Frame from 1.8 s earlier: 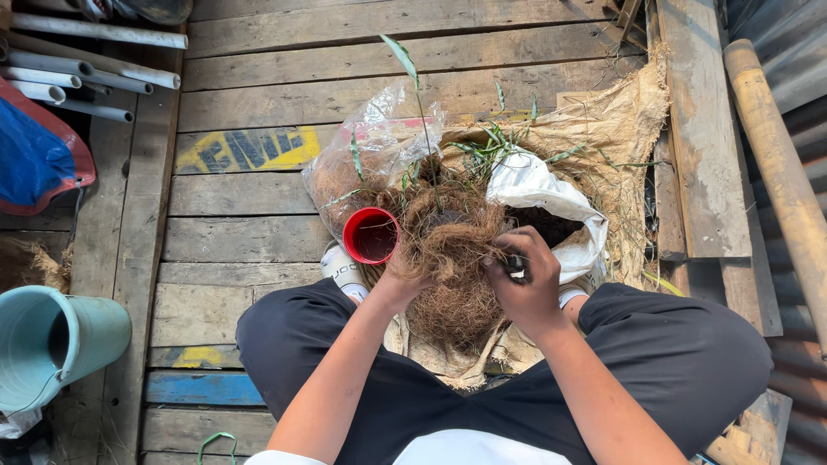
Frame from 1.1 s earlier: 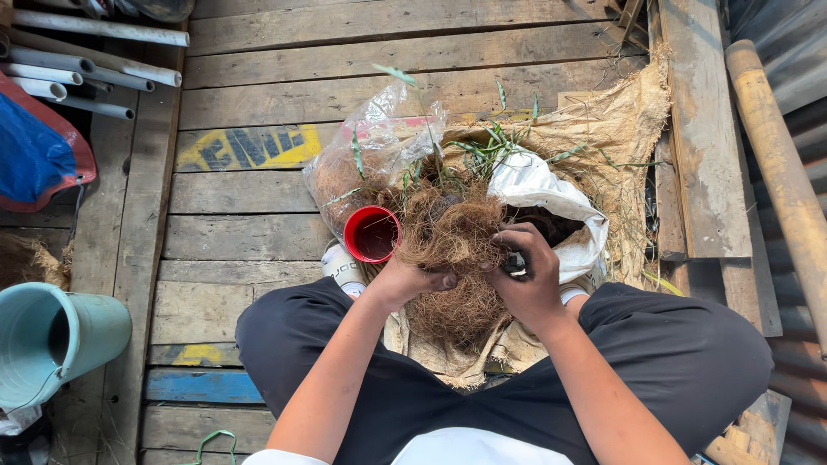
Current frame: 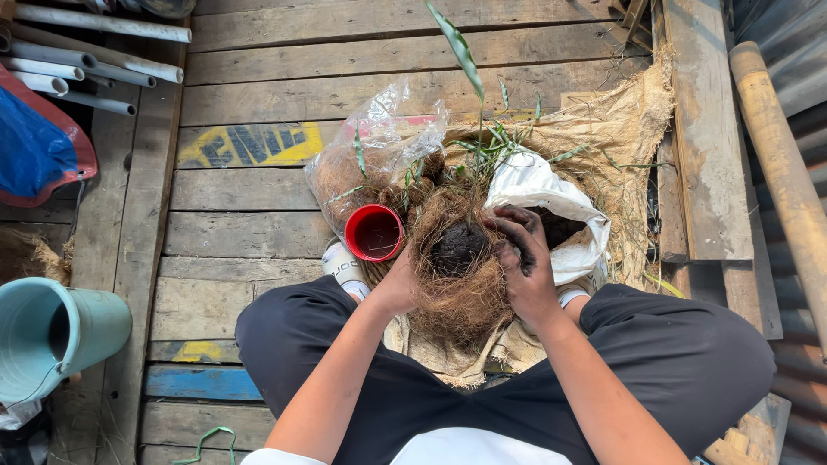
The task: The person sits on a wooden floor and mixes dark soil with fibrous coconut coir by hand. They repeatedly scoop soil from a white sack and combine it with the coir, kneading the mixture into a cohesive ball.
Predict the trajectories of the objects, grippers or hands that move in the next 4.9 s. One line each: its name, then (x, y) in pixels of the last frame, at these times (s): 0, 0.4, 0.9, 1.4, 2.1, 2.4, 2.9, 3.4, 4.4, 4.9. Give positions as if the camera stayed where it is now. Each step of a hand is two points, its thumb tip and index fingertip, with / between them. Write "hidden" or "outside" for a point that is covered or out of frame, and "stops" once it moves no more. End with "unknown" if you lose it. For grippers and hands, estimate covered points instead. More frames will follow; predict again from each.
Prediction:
seedling with coir-wrapped soil ball: (457, 252) (460, 250) (446, 232) (432, 229) (439, 233) (459, 255) (443, 240) (429, 221) (452, 230) (464, 233)
left hand: (465, 292)/(462, 232) (466, 285)/(466, 243) (441, 282)/(419, 224) (449, 278)/(428, 231) (448, 284)/(417, 224) (452, 303)/(430, 225) (446, 288)/(430, 234) (446, 260)/(416, 213) (469, 271)/(438, 212) (463, 261)/(440, 210)
right hand: (500, 246)/(487, 222) (508, 239)/(496, 219) (467, 296)/(482, 263) (567, 239)/(567, 224) (639, 230)/(654, 196) (530, 240)/(517, 209) (538, 242)/(519, 224) (536, 251)/(522, 231) (462, 304)/(454, 261) (451, 291)/(456, 270)

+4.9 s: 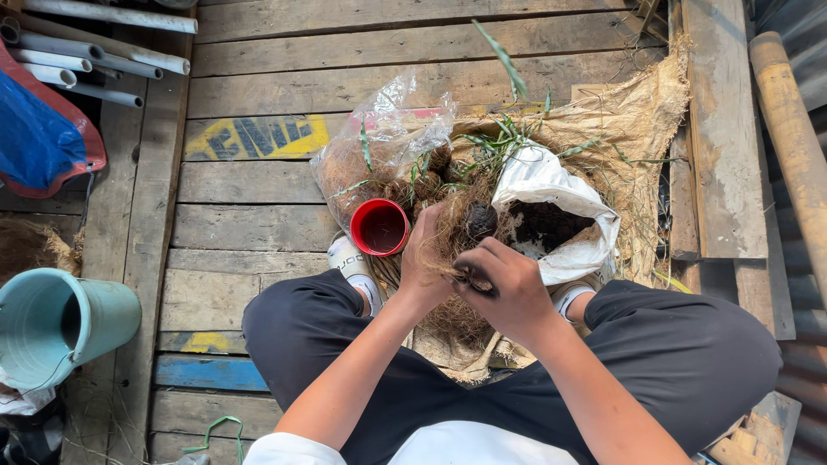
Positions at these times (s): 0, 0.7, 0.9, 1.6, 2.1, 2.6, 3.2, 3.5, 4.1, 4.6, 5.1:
seedling with coir-wrapped soil ball: (470, 227) (471, 230) (476, 237) (472, 222) (466, 224) (439, 203) (485, 214) (465, 216) (473, 217) (480, 207) (471, 219)
left hand: (469, 255)/(447, 204) (475, 266)/(450, 207) (473, 276)/(460, 213) (463, 261)/(441, 197) (463, 266)/(453, 202) (448, 244)/(402, 185) (467, 258)/(446, 192) (463, 245)/(432, 197) (464, 248)/(448, 203) (403, 201)/(392, 188) (401, 199)/(401, 186)
right hand: (456, 286)/(462, 265) (486, 227)/(498, 215) (473, 245)/(482, 204) (497, 227)/(509, 183) (474, 243)/(481, 192) (489, 253)/(501, 206) (519, 226)/(523, 193) (500, 242)/(495, 206) (489, 232)/(498, 218) (516, 221)/(527, 199) (511, 231)/(512, 208)

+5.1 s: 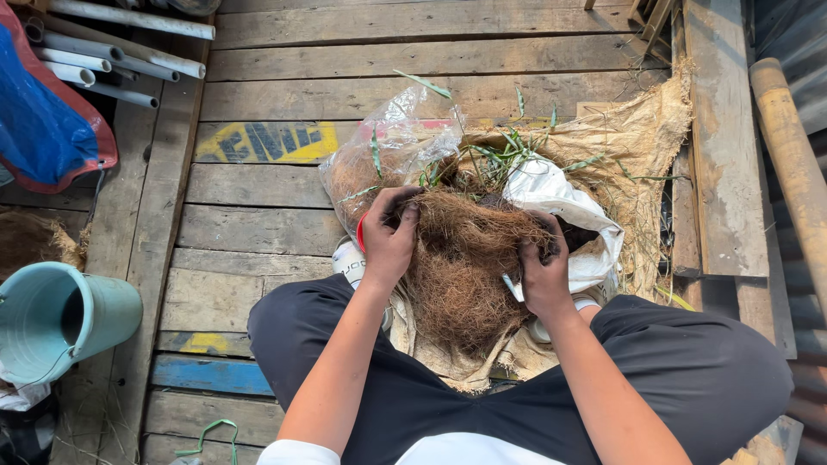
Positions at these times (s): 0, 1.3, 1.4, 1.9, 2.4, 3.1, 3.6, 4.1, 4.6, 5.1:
seedling with coir-wrapped soil ball: (483, 226) (459, 264) (458, 268) (456, 275) (457, 283) (458, 278) (479, 234) (461, 237) (466, 241) (463, 234)
left hand: (416, 203)/(416, 191) (452, 221)/(450, 207) (459, 229)/(460, 201) (454, 227)/(441, 179) (466, 250)/(439, 175) (444, 252)/(455, 211) (434, 221)/(455, 211) (438, 222)/(449, 205) (442, 224)/(441, 211) (438, 220)/(438, 208)
right hand: (523, 240)/(524, 218) (493, 276)/(482, 251) (488, 279)/(476, 254) (486, 285)/(474, 254) (477, 305)/(468, 240) (489, 296)/(477, 258) (490, 264)/(509, 226) (506, 255)/(486, 228) (505, 249)/(506, 235) (493, 256)/(489, 245)

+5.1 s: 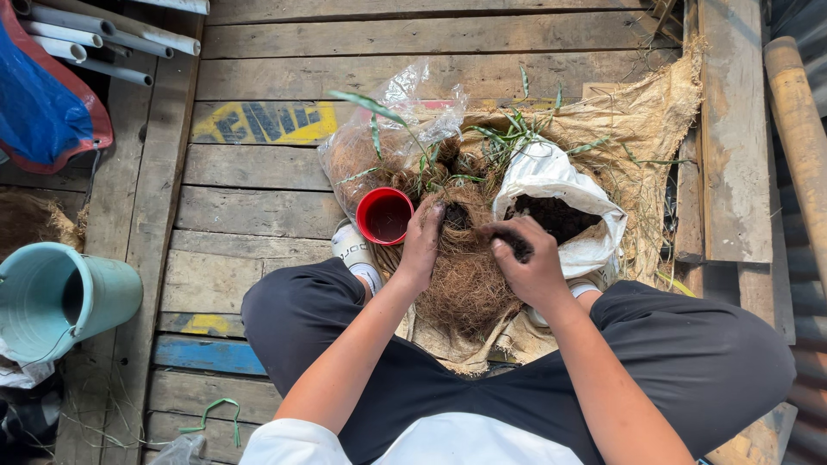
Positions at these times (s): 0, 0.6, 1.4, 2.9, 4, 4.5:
seedling with coir-wrapped soil ball: (463, 221) (460, 218) (471, 221) (468, 227) (481, 224) (514, 217)
left hand: (437, 206)/(437, 194) (436, 208)/(428, 198) (456, 214)/(441, 200) (477, 252)/(462, 205) (487, 289)/(455, 205) (449, 220)/(452, 205)
right hand: (493, 244)/(489, 233) (477, 253)/(472, 236) (537, 226)/(539, 211) (461, 276)/(485, 217) (455, 264)/(502, 199) (522, 229)/(535, 192)

